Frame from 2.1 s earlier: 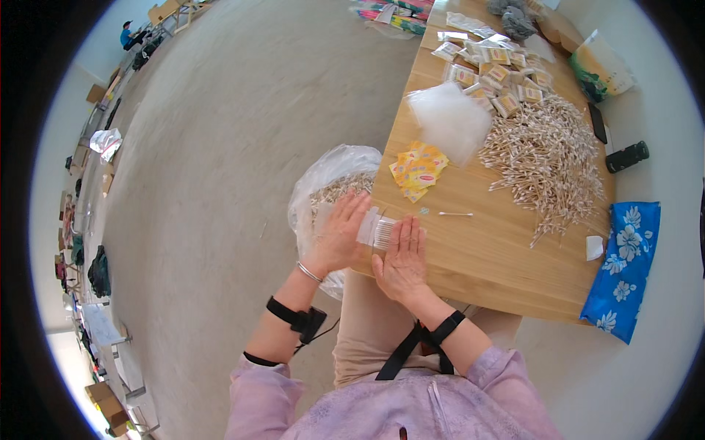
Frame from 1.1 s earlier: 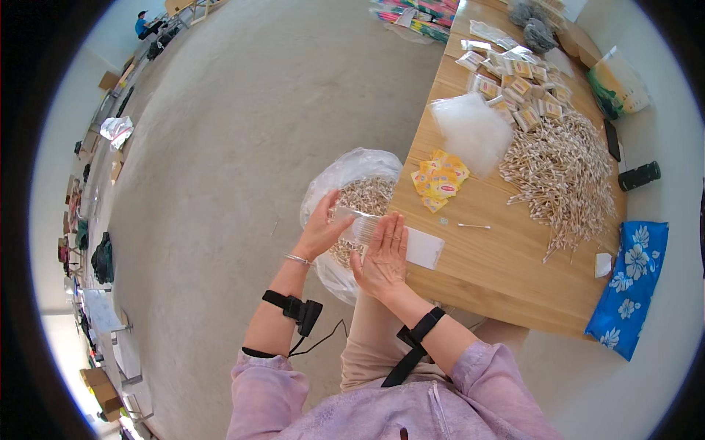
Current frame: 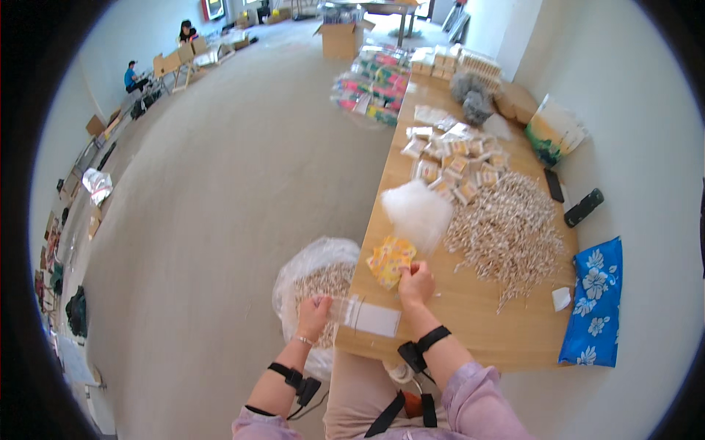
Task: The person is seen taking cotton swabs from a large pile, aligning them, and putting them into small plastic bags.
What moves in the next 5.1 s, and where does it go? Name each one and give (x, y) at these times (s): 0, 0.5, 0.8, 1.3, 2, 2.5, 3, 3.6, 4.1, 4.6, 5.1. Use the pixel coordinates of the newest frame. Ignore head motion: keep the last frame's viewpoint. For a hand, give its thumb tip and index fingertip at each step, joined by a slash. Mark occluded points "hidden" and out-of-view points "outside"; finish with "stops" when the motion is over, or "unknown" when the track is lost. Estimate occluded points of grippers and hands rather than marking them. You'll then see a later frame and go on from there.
yellow paper label: (405, 269) (369, 298) (359, 307) (355, 310) (343, 307) (342, 306) (333, 307) stops
left hand: (328, 298)/(332, 305) (325, 298)/(326, 304) (332, 291)/(335, 298) (332, 293)/(336, 299) (333, 293)/(336, 299) (331, 293)/(334, 298) (386, 305)/(388, 292) (432, 320)/(431, 317) (435, 320)/(436, 318) (435, 322)/(436, 319) (429, 305)/(434, 298)
right hand: (403, 266)/(410, 268) (377, 293)/(376, 295) (365, 301)/(365, 303) (359, 303)/(360, 303) (357, 309)/(363, 306) (375, 306)/(377, 301) (426, 308)/(428, 307) (463, 293)/(473, 282) (473, 276)/(476, 262) (437, 297)/(442, 283) (450, 304)/(452, 291)

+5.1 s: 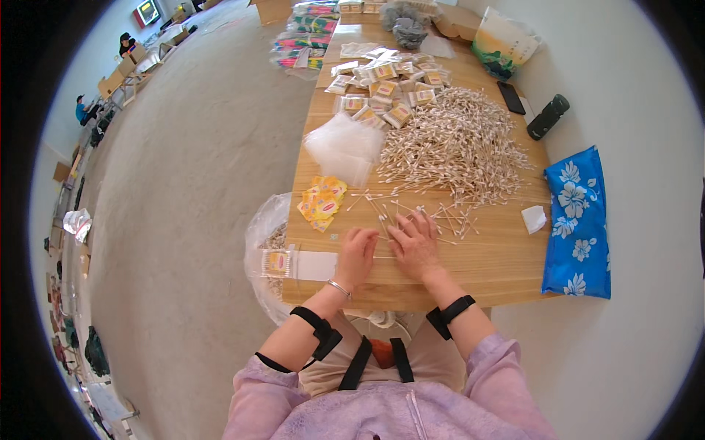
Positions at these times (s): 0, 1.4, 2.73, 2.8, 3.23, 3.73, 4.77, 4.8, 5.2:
bunch of cotton swabs: (384, 217) (388, 213) (406, 246) (405, 247) (404, 253) (392, 251) (387, 251) stops
left hand: (374, 243)/(377, 235) (381, 214)/(380, 201) (389, 261)/(391, 245) (388, 260)/(391, 246) (388, 258)/(392, 252) (383, 254)/(386, 241) (385, 260)/(376, 230) (384, 260)/(376, 230) (383, 263)/(381, 234)
right hand: (399, 239)/(399, 224) (411, 248)/(413, 246) (420, 245)/(433, 235) (424, 246)/(439, 235) (419, 241)/(426, 230) (410, 229)/(406, 221) (394, 238)/(393, 235) (402, 236)/(401, 231) (400, 240)/(405, 222)

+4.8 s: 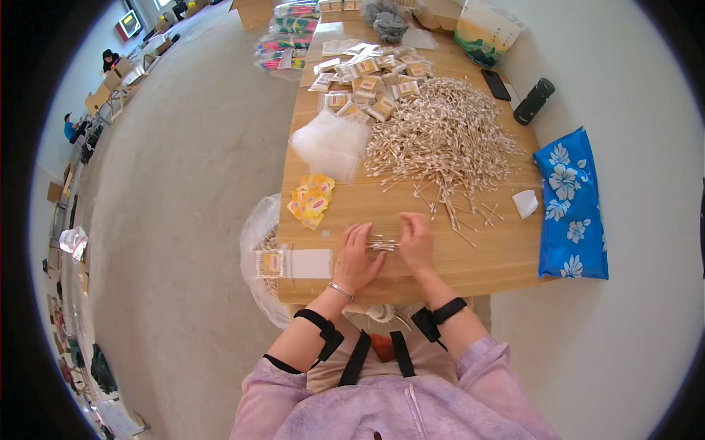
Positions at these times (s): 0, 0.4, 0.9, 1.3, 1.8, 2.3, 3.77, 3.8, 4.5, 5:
bunch of cotton swabs: (381, 244) (380, 244) (386, 230) (387, 249) (379, 248) (370, 249) (367, 248) (365, 248) (379, 249) (372, 249)
left hand: (380, 253)/(370, 223) (379, 255)/(375, 226) (398, 252)/(383, 213) (399, 282)/(384, 237) (378, 255)/(361, 220) (361, 244)/(349, 224) (338, 233)/(347, 219) (339, 233)/(347, 219) (381, 262)/(376, 234) (348, 230)/(342, 213)
right hand: (396, 228)/(395, 223) (395, 232)/(399, 213) (455, 245)/(459, 241) (419, 228)/(418, 225) (435, 202)/(434, 199) (384, 236)/(381, 230) (373, 254)/(386, 222) (369, 264)/(380, 229) (420, 204)/(423, 202) (384, 231)/(382, 227)

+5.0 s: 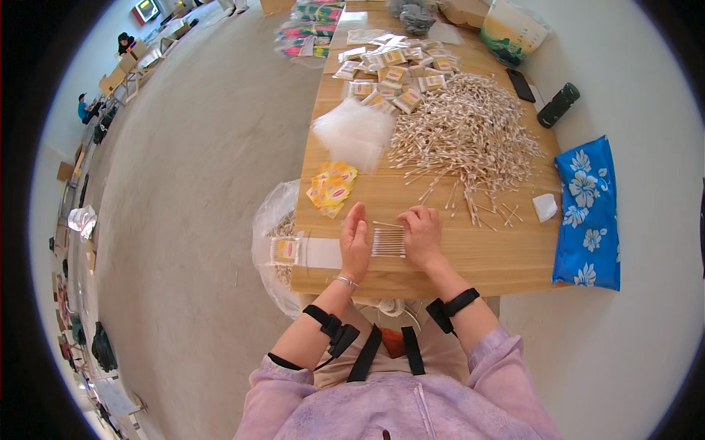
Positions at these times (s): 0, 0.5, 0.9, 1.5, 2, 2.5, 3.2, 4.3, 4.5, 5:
left hand: (364, 222)/(359, 204) (359, 218)/(361, 204) (359, 220)/(365, 207) (361, 222)/(369, 209) (362, 224)/(370, 211) (376, 270)/(375, 249) (392, 284)/(383, 250) (395, 273)/(380, 238) (396, 274)/(381, 238) (393, 268)/(379, 236)
right hand: (400, 224)/(399, 220) (412, 223)/(409, 208) (405, 226)/(404, 212) (405, 228)/(397, 216) (378, 270)/(397, 230) (373, 275)/(397, 227) (378, 269)/(396, 226) stops

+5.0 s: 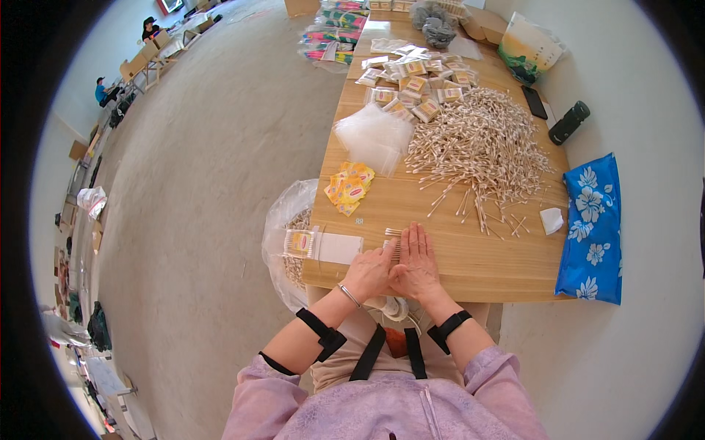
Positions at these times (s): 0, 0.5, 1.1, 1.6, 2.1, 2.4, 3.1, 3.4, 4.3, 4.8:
small clear plastic bag: (298, 243) (298, 243) (298, 243) (298, 243) (298, 243) (298, 243) (298, 243) (298, 243) (292, 240) (314, 246)
bunch of cotton swabs: (297, 243) (297, 243) (297, 243) (297, 243) (297, 243) (297, 243) (297, 243) (297, 243) (290, 241) (312, 246)
bunch of cotton swabs: (393, 243) (389, 244) hidden hidden hidden hidden (338, 248) (340, 250) (336, 250) (328, 248)
left hand: (402, 269)/(391, 237) (390, 266)/(390, 237) (399, 261)/(397, 242) (407, 233)/(405, 214) (377, 229)/(378, 214) (365, 239)/(366, 221) (319, 232)/(331, 219) unknown
right hand: (392, 268)/(408, 231) (384, 275)/(406, 233) (386, 271)/(402, 231) (402, 275)/(413, 235) (337, 287)/(336, 244) (345, 272)/(352, 235) unknown

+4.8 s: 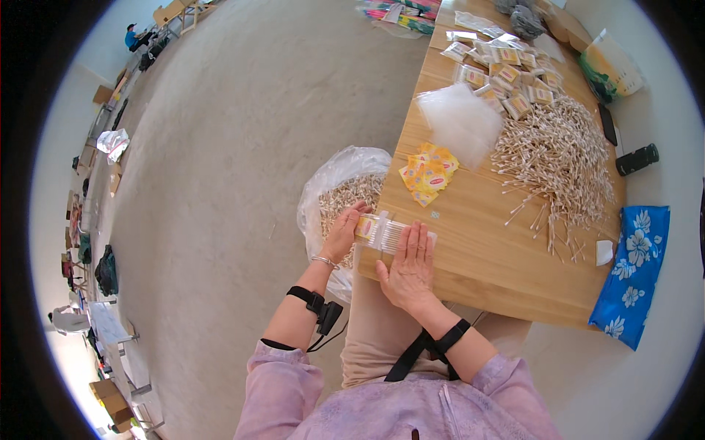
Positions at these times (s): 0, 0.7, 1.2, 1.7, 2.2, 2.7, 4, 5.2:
bunch of cotton swabs: (389, 235) (381, 234) (385, 235) (366, 229) (366, 226) hidden (364, 230) (364, 230)
left hand: (355, 209)/(361, 202) (351, 207)/(364, 204) (339, 204)/(357, 197) (337, 206)/(359, 194) (355, 208)/(367, 197) (360, 207)/(350, 186) (482, 234)/(484, 220) (464, 228)/(467, 218)
right hand: (377, 265)/(408, 227) (364, 262)/(395, 223) (397, 232)/(419, 204) (380, 227)/(393, 200) (369, 224)/(382, 198) (521, 216)/(546, 214) (519, 210)/(527, 192) (518, 243)/(520, 240)

